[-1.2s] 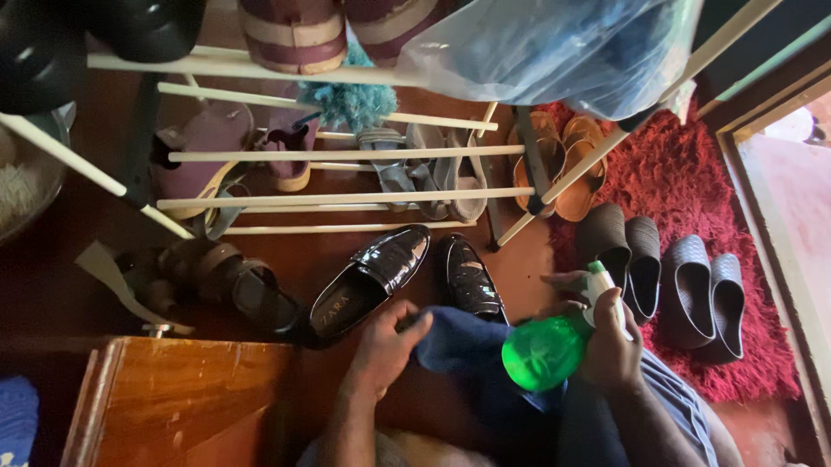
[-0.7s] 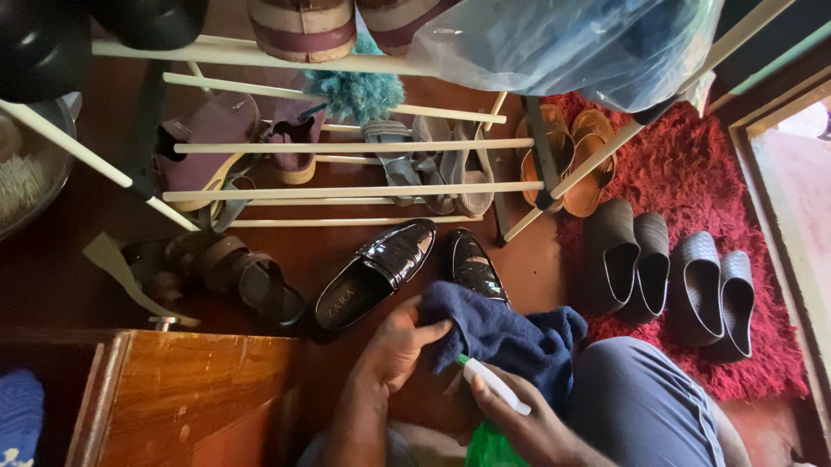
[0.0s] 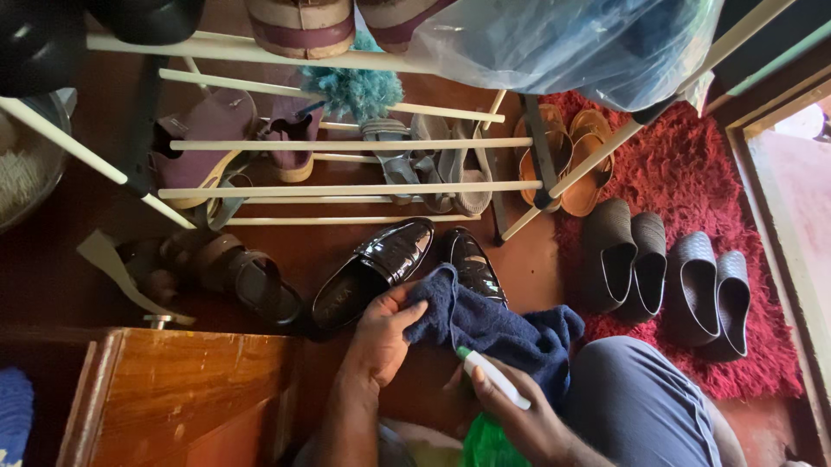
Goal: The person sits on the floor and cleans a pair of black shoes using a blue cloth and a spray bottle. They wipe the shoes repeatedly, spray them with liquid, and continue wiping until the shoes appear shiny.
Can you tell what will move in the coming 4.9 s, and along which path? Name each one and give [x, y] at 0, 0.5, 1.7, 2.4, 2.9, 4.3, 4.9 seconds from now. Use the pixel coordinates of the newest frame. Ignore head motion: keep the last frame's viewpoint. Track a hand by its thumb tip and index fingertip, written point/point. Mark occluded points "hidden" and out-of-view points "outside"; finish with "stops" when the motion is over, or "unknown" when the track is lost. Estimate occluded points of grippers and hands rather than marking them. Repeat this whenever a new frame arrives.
green spray bottle: [493, 423] [500, 421] [499, 420] [496, 425] [545, 338] [559, 305] [559, 305]
dark blue cloth: [496, 330] [492, 323] [490, 322] [488, 323] [459, 317] [475, 379] [504, 341]
glossy black loafer: [374, 271] [374, 271] [374, 271] [374, 271] [374, 271] [374, 271] [376, 295]
left hand: [425, 301]/[435, 285] [405, 292]/[413, 281] [406, 291]/[417, 279] [407, 292]/[422, 278] [406, 293]/[417, 281] [441, 333]/[452, 326] [376, 290]/[364, 300]
right hand: [471, 375]/[457, 384] [482, 358]/[468, 378] [477, 366]/[464, 375] [468, 375]/[460, 388] [600, 305]/[574, 280] [467, 371]/[471, 347] [506, 328]/[504, 321]

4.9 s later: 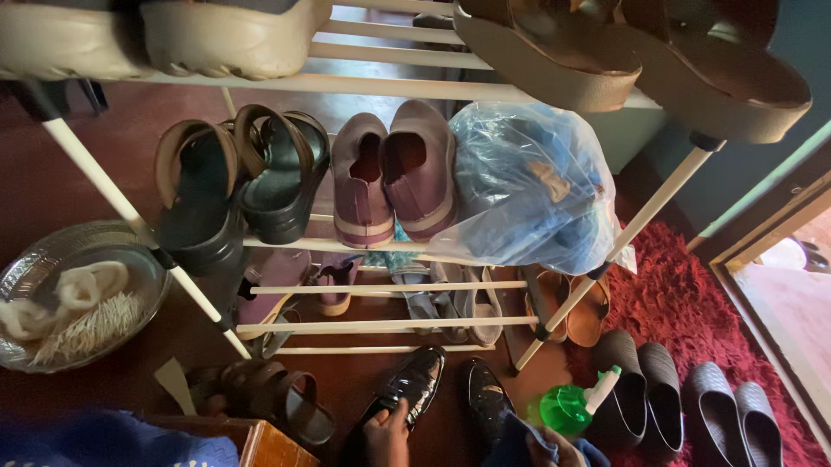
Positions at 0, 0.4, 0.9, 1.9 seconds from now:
glossy black loafer: [403, 400] [401, 397] [410, 389] [420, 371]
left hand: [402, 395]/[392, 406] [408, 401]/[393, 406] [400, 400]/[403, 401] [376, 397]/[390, 410]
right hand: [526, 429]/[524, 422] [496, 411]/[487, 411] [506, 424]/[503, 419] [541, 407]/[527, 398]

